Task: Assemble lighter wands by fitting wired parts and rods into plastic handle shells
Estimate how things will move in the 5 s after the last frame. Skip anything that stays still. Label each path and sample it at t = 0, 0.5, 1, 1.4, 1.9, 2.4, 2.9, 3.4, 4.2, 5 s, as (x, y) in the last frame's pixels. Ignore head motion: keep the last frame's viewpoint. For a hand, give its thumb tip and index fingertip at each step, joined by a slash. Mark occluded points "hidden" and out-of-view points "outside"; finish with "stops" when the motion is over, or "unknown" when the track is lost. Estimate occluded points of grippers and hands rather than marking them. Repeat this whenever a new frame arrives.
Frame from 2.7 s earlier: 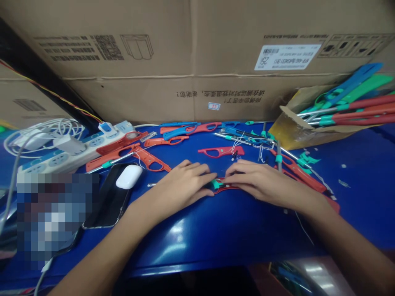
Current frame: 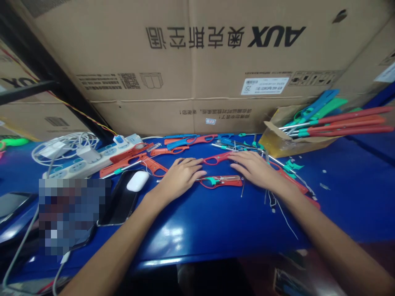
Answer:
red handle shell cover: (288, 190) (288, 190) (288, 190) (294, 202) (299, 212) (266, 194) (221, 168) (217, 174) (219, 178) (218, 175)
left hand: (205, 173)/(205, 168) (194, 168)/(191, 163) (185, 160)/(185, 163) (193, 163)/(191, 162) (198, 165)/(196, 165) (197, 164)/(197, 163) (204, 171)/(208, 162) (202, 179)/(204, 176) (201, 182)/(200, 180) (201, 176)/(204, 177)
right hand: (232, 165)/(226, 158) (248, 150)/(242, 147) (248, 162)/(245, 164) unknown

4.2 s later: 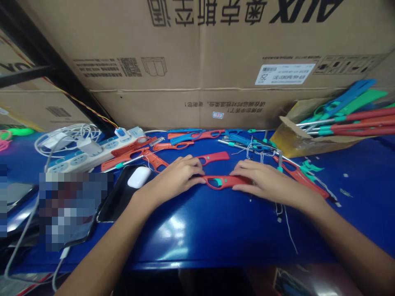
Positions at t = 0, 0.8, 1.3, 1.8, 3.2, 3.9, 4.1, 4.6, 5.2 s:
red lighter wand with metal rod: (219, 182) (219, 174) (221, 173) (228, 162) (226, 174) (195, 138) (198, 157) (204, 167) (207, 169)
left hand: (206, 182)/(205, 179) (207, 175)/(209, 176) (209, 172)/(212, 170) (212, 161)/(215, 139) (219, 176)/(219, 173) (200, 146)/(201, 141) (208, 146)/(211, 158) (216, 157)/(211, 170) (220, 163)/(220, 173)
right hand: (234, 187)/(230, 180) (236, 177)/(236, 177) (233, 179)/(236, 178) (231, 173)/(235, 177) (231, 182)/(242, 179) (314, 158)/(333, 170) unknown

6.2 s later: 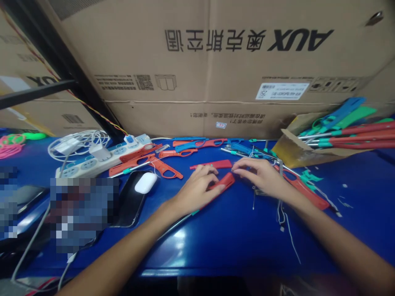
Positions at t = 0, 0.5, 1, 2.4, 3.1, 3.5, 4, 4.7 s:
small screwdriver: (257, 183) (257, 183) (257, 183) (257, 183) (261, 167) (253, 161) (253, 159) (248, 161)
left hand: (225, 187)/(220, 187) (227, 191)/(222, 178) (216, 196)/(221, 183) (213, 191)/(221, 182) (221, 195)/(222, 186) stops
right hand: (235, 170)/(234, 173) (231, 173)/(229, 178) (232, 173)/(231, 178) (240, 171)/(235, 164) (257, 159)/(250, 153) (251, 159)/(244, 149) (250, 159)/(245, 147) (248, 164)/(238, 150)

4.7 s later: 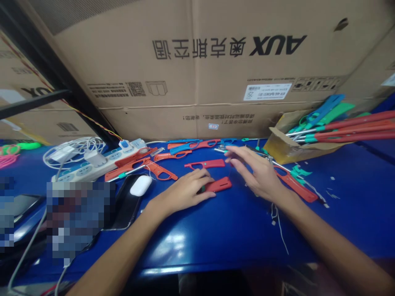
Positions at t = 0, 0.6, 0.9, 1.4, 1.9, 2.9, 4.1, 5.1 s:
right hand: (235, 162)/(225, 149) (236, 159)/(228, 150) (236, 159)/(227, 148) (238, 157)/(227, 147) (237, 158)/(232, 154) (235, 160)/(227, 151) (236, 163)/(227, 154) (239, 161)/(226, 151)

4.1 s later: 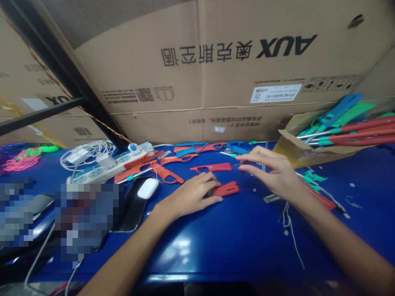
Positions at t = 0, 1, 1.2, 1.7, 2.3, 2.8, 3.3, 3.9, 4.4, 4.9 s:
red lighter wand with metal rod: (220, 191) (221, 191) (220, 191) (220, 191) (221, 190) (220, 191) (220, 191) (218, 192) (218, 187) (226, 164)
small screwdriver: (243, 165) (243, 166) (242, 167) (242, 166) (242, 165) (247, 168) (249, 163) (248, 162) (240, 176) (240, 176)
left hand: (222, 201)/(222, 190) (222, 201)/(223, 189) (223, 201)/(222, 189) (223, 200)/(221, 190) (222, 200)/(222, 190) (223, 201)/(221, 192) (222, 202)/(221, 190) (218, 210)/(217, 183) (216, 193)/(217, 180) (230, 191)/(230, 180)
right hand: (244, 167)/(235, 158) (247, 165)/(233, 154) (244, 168)/(236, 162) (246, 164)/(233, 157) (244, 165)/(235, 160) (248, 166)/(242, 165) (241, 165)/(248, 163) (246, 164)/(246, 163) (249, 178)/(232, 170) (233, 171)/(235, 174)

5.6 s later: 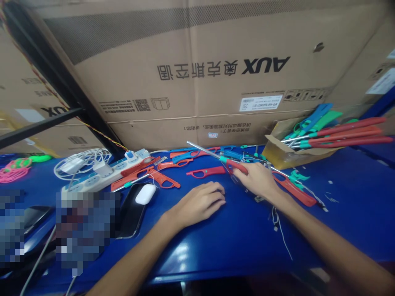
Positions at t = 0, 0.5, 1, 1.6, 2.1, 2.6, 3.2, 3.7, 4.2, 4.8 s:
red lighter wand with metal rod: (231, 164) (235, 162) (245, 151) (313, 133) (292, 131) (325, 122) hidden hidden hidden hidden
orange-red handle shell: (136, 167) (136, 167) (136, 167) (136, 167) (136, 167) (136, 167) (136, 167) (136, 167) (146, 162) (160, 148)
left hand: (225, 202)/(226, 204) (223, 201)/(225, 203) (219, 196)/(220, 197) (220, 195)/(222, 197) (216, 193)/(217, 195) (218, 197)/(219, 198) (216, 193)/(216, 194) (169, 169)/(168, 166) (152, 163)/(151, 161) (159, 154)/(162, 153)
right hand: (235, 168)/(239, 177) (238, 167)/(241, 175) (244, 155)/(249, 158) (325, 128)/(318, 129) (297, 124)/(289, 129) (327, 115)/(324, 121) (297, 135)/(295, 128) (239, 169)/(231, 167) (239, 174)/(231, 172) (238, 173)/(229, 169)

